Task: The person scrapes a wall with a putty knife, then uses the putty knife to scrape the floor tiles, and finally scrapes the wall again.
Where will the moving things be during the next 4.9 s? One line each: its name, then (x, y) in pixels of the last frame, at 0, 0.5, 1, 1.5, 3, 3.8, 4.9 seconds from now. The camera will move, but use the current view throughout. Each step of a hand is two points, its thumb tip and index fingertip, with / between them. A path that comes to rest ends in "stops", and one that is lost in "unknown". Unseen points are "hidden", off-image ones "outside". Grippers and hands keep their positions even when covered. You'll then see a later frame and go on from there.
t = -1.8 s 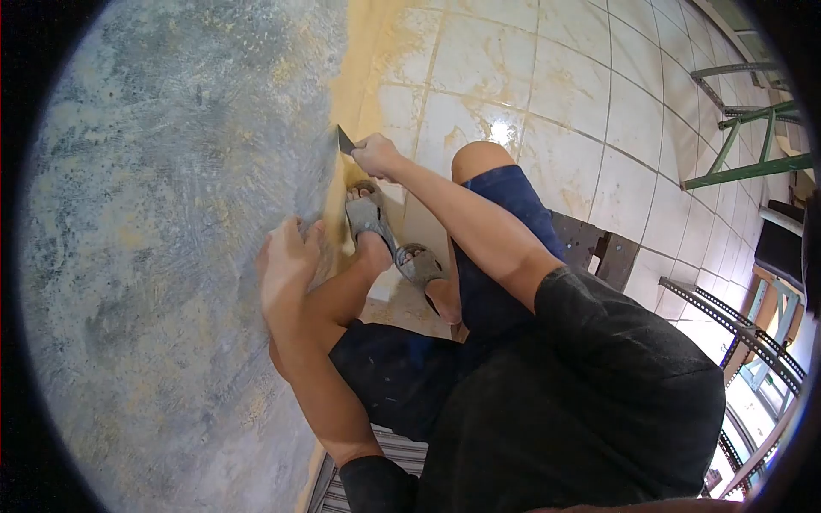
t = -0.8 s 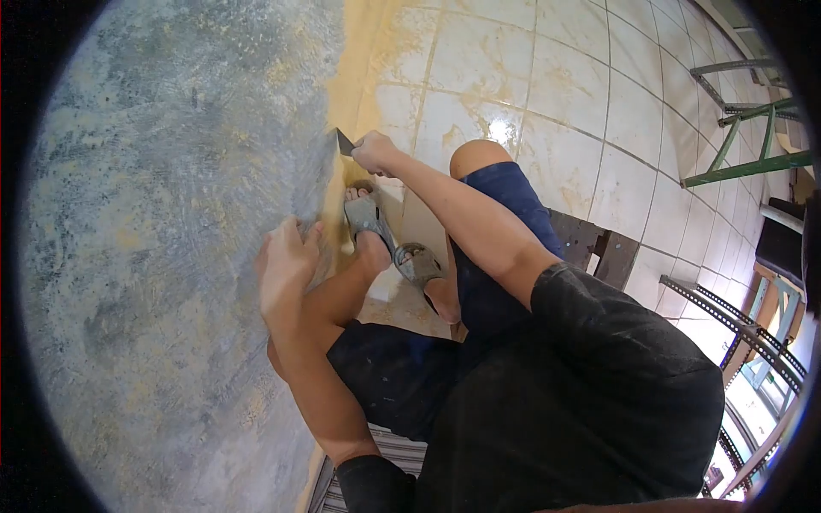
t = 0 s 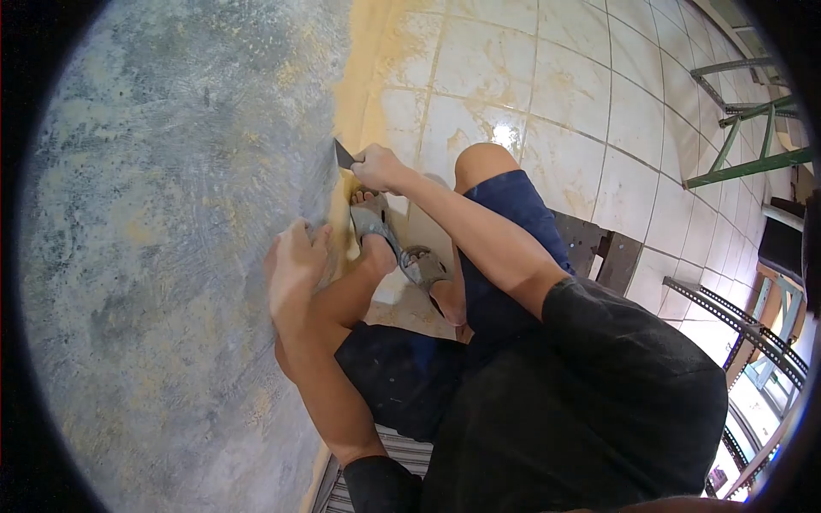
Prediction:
right hand: (357, 162)/(361, 171) (361, 160)/(364, 169) (353, 163)/(353, 169) (358, 157)/(361, 162) (355, 161)/(356, 152) (360, 166)/(357, 151) (363, 162)/(356, 145)

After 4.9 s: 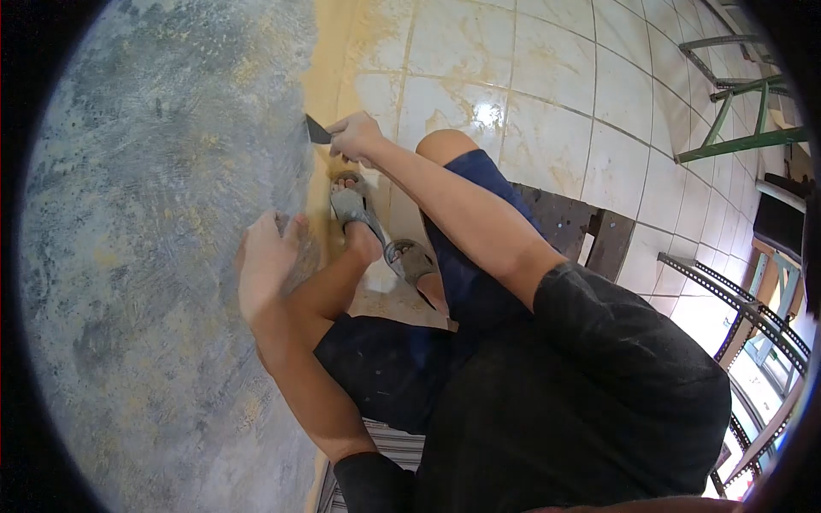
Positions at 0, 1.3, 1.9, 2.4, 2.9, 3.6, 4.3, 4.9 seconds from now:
metal putty knife: (326, 136) (329, 137) (325, 128) (324, 127) (329, 117) (321, 117) (322, 164) (323, 164)
right hand: (334, 151)/(326, 135) (335, 149)/(331, 135) (331, 140)/(326, 127) (333, 138)/(328, 123) (335, 132)/(330, 119) (330, 124)/(322, 115) (327, 165)/(330, 161) (327, 185)/(340, 187)

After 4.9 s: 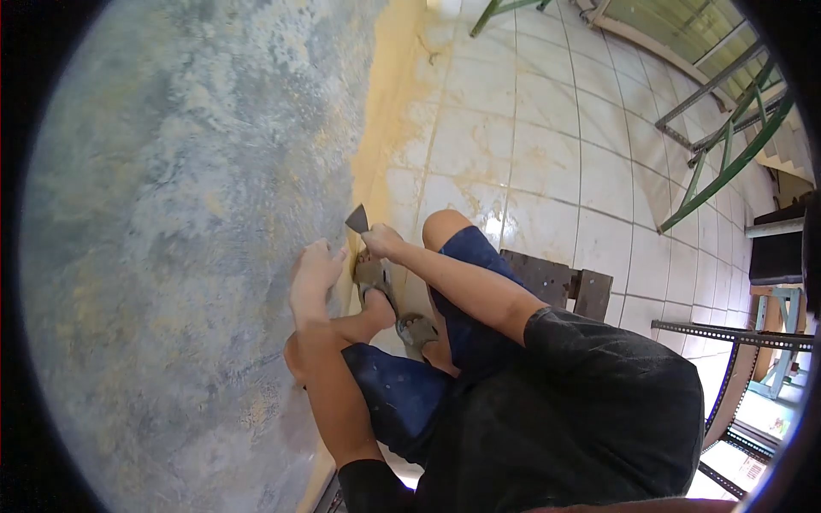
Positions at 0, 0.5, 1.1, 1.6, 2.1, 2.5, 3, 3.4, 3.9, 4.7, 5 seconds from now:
metal putty knife: (362, 227) (374, 246) (375, 256) (363, 275) (358, 269) (356, 268) (359, 269) (357, 272) (355, 276) (361, 266) (375, 256)
left hand: (342, 247)/(325, 246) (348, 241)/(332, 242) (372, 240)/(351, 250) (357, 267)/(345, 280) (341, 243)/(338, 250) (318, 233)/(328, 247) (326, 234)/(326, 241) (317, 242)/(319, 252) (319, 241)/(317, 250) (318, 245)/(320, 256) (314, 249)/(316, 259)
right hand: (363, 243)/(371, 249) (376, 260)/(378, 269) (386, 286)/(385, 261) (375, 305)/(368, 274) (369, 294)/(373, 288) (371, 293)/(371, 287) (368, 293)/(373, 294) (370, 298)/(370, 280) (372, 297)/(373, 282) (378, 288)/(373, 261) (379, 275)/(379, 257)

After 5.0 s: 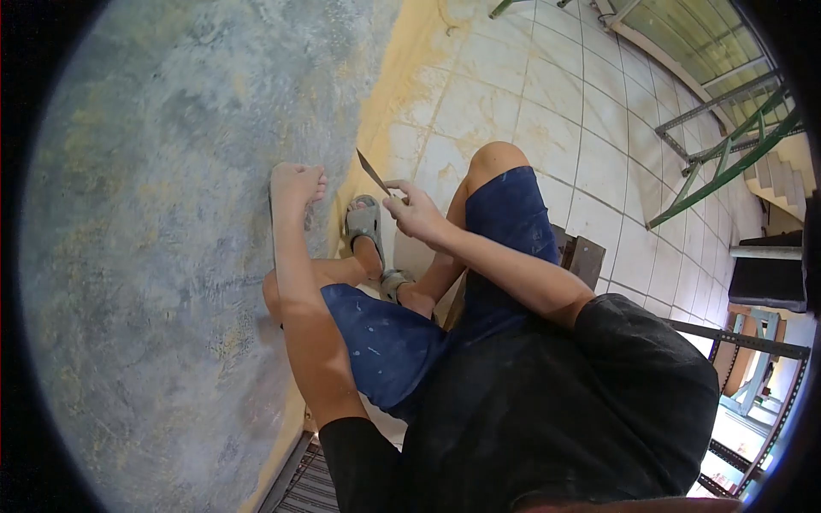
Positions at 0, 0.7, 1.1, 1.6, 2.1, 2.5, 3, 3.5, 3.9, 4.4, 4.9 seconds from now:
metal putty knife: (381, 183) (378, 131) stops
left hand: (321, 167)/(321, 179) (329, 182)/(313, 189) (334, 171)/(317, 183) (336, 166)/(317, 179) (339, 160)/(324, 173) (351, 111)/(331, 120) (365, 141)/(350, 145) (369, 119)/(355, 122) (381, 136)/(362, 140) (377, 135)/(361, 131) (375, 131)/(357, 133)
right hand: (383, 202)/(384, 187) (382, 135)/(379, 135) (382, 134)/(383, 137) (379, 129)/(385, 135) (378, 123)/(386, 132) (377, 132)/(380, 140) stops

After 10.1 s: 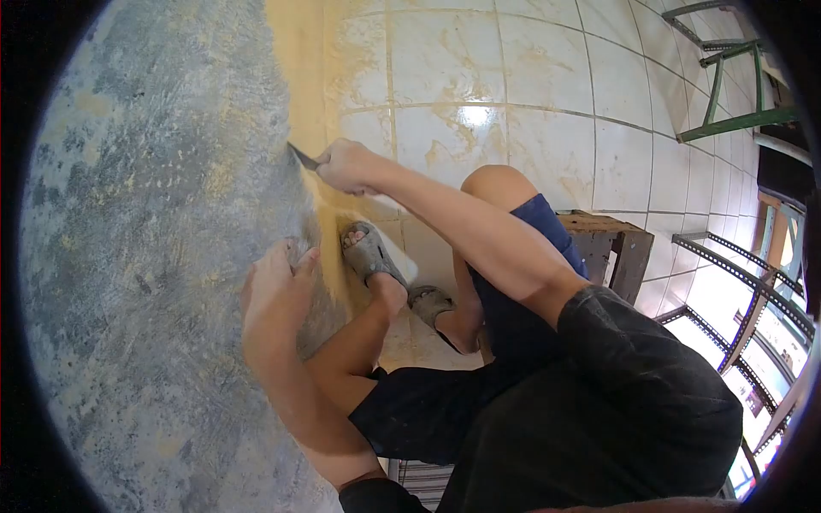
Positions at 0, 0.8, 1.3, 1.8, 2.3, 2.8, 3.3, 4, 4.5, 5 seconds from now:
metal putty knife: (313, 164) (312, 161) (319, 156) (314, 159) (310, 155) (307, 141) (321, 137) (338, 270) (348, 289) (360, 283)
left hand: (314, 257)/(293, 254) (309, 256)/(284, 255) (311, 258)/(286, 253) (310, 261)/(287, 254) (313, 262)/(289, 261) (313, 262)/(285, 255) (310, 265)/(287, 261) (326, 282)/(304, 274) (335, 330)/(325, 329) (333, 354)/(322, 351)
right hand: (335, 173)/(334, 184) (330, 172)/(331, 183) (330, 164)/(324, 167) (324, 165)/(324, 176) (323, 160)/(327, 170) (325, 155)/(329, 168) (331, 151)/(331, 161) (351, 272)/(354, 284) (355, 292)/(356, 300) (362, 286)/(355, 278)

